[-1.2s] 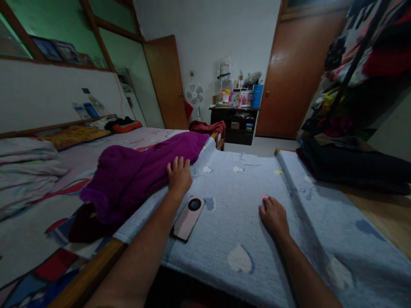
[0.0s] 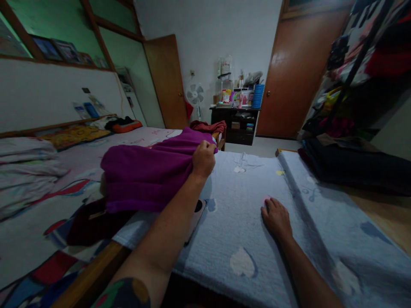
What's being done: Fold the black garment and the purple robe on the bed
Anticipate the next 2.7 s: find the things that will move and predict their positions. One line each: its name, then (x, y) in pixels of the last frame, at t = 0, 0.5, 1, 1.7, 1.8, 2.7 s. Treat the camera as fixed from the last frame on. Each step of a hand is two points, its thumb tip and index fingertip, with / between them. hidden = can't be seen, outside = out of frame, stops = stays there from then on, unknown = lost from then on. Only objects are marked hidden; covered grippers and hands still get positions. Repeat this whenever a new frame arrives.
purple fleece robe: (155, 171) (165, 174) (168, 175) (192, 166) (201, 167) (204, 170)
left hand: (211, 151)/(215, 150) (214, 175)/(216, 171) (178, 174)/(176, 162) (234, 166)/(236, 168) (249, 173)/(251, 176) (212, 187)/(203, 174)
right hand: (264, 207)/(266, 201) (264, 207)/(265, 201) (265, 207)/(265, 201) (265, 207)/(266, 201) (264, 208)/(266, 201) (247, 220)/(248, 196)

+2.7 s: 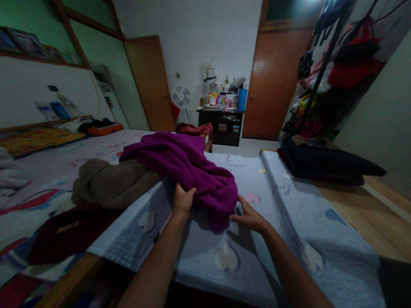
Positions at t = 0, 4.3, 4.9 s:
purple fleece robe: (187, 171) (226, 212) (228, 216)
left hand: (197, 188)/(188, 175) (220, 171)/(220, 159) (225, 177)/(218, 183)
right hand: (231, 217)/(232, 194) (265, 186)/(261, 181) (267, 183)/(266, 191)

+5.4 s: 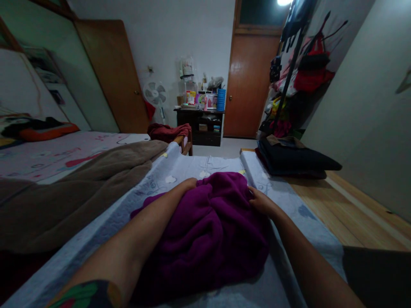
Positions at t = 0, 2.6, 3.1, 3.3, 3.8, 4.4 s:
purple fleece robe: (209, 231) (204, 202) (201, 200) (199, 201) (205, 197) (204, 196)
right hand: (248, 201)/(242, 187) (236, 175)/(237, 171) (233, 212)/(232, 205) (236, 205)/(235, 205) unknown

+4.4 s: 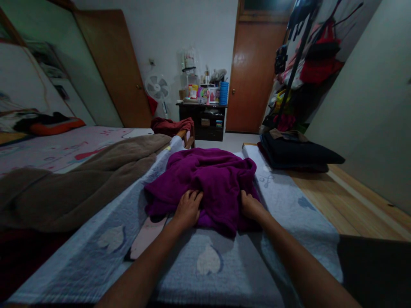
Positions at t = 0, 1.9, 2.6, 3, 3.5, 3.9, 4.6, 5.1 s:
purple fleece robe: (207, 187) (210, 192) (212, 198) (211, 199) (211, 200) (207, 203) (213, 205) (206, 206)
left hand: (198, 209)/(204, 193) (224, 234)/(230, 221) (222, 230)/(226, 216) (163, 204)/(160, 190) (162, 199)/(161, 192) (132, 196)/(123, 193) (164, 224)/(158, 202) (112, 220)/(123, 203)
right hand: (242, 205)/(241, 198) (267, 181)/(270, 175) (280, 181)/(276, 175) (239, 217)/(238, 202) (258, 220)/(249, 203) (252, 218)/(249, 211) (274, 217)/(266, 206) (284, 232)/(270, 224)

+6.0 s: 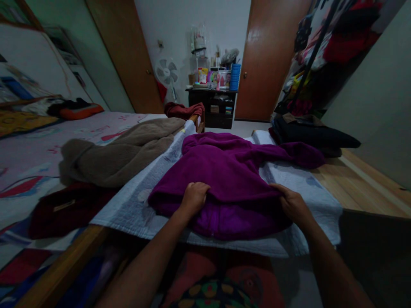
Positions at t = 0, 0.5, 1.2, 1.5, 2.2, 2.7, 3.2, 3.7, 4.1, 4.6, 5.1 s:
purple fleece robe: (223, 180) (221, 180) (222, 179) (222, 180) (221, 180) (226, 179) (235, 179) stops
left hand: (205, 193)/(211, 190) (202, 213)/(212, 214) (213, 203)/(215, 197) (215, 207)/(217, 193) (191, 175)/(193, 169) (199, 171)/(198, 160) (226, 184)/(227, 175) (207, 168)/(198, 163) (189, 151)/(190, 145) (169, 115)/(167, 109) (187, 147)/(191, 143)
right hand: (281, 197)/(268, 185) (272, 204)/(262, 201) (250, 204)/(248, 199) (249, 209)/(245, 197) (250, 204)/(249, 200) (224, 184)/(226, 177) (228, 186)/(228, 172) (230, 188)/(227, 175) stops

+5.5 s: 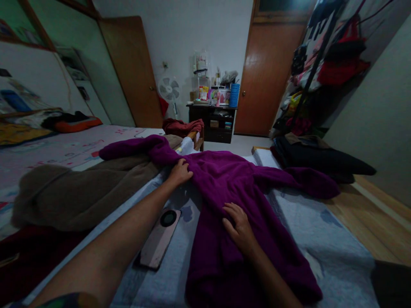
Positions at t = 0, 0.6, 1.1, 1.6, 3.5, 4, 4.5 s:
purple fleece robe: (234, 212) (222, 215) (219, 214) (220, 205) (221, 194) (227, 190) (224, 195)
left hand: (191, 171)/(190, 167) (207, 185)/(209, 182) (185, 210)/(193, 195) (210, 178)/(212, 168) (205, 152)/(206, 150) (209, 146)/(209, 139) (211, 159)/(210, 148)
right hand: (224, 220)/(221, 209) (230, 196)/(227, 185) (248, 195)/(250, 191) (232, 172)/(233, 164) (245, 151)/(245, 154) (249, 145)/(251, 142) (237, 160)/(243, 153)

